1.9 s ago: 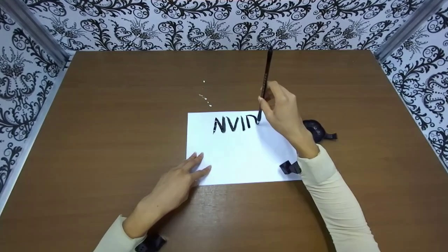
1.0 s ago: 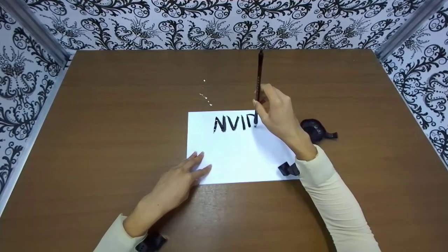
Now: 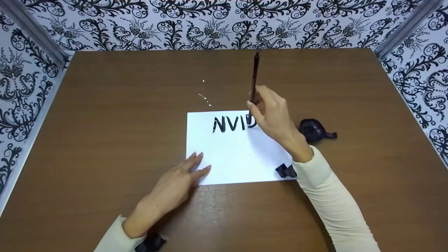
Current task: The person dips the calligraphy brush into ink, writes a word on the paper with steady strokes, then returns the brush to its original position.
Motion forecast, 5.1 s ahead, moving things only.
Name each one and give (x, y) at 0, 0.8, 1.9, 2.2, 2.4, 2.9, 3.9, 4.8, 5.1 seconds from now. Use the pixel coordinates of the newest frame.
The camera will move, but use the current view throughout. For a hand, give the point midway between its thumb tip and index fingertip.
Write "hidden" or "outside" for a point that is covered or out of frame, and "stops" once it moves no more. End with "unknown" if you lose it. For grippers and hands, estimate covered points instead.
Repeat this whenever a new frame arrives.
dark calligraphy brush: (253, 89) (280, 75) (286, 82) (284, 83) (283, 83) (282, 84) (278, 87) (289, 81) (294, 79)
right hand: (250, 100) (274, 85) (278, 91) (276, 92) (277, 93) (275, 94) (273, 97) (281, 93) (286, 88)

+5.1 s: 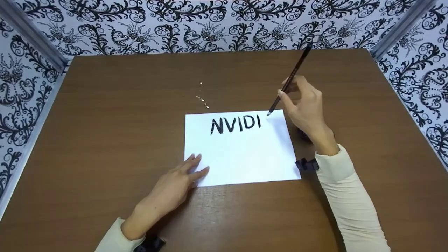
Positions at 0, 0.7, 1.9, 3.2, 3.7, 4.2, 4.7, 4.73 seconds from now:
dark calligraphy brush: (289, 80) (286, 83) (277, 88) (285, 84) (284, 86) (291, 81) (287, 85) (287, 85)
right hand: (282, 89) (281, 91) (273, 99) (280, 94) (281, 98) (286, 93) stops

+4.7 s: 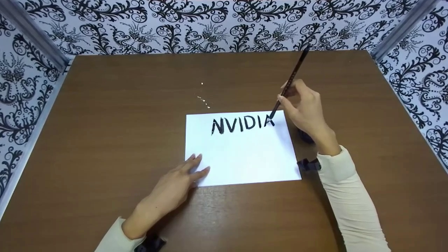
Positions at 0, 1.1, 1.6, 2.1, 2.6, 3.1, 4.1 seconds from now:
dark calligraphy brush: (288, 85) (289, 85) (289, 85) (320, 69) (341, 89) (331, 118) (323, 125)
right hand: (283, 94) (284, 95) (285, 95) (309, 81) (340, 89) (333, 111) (324, 118)

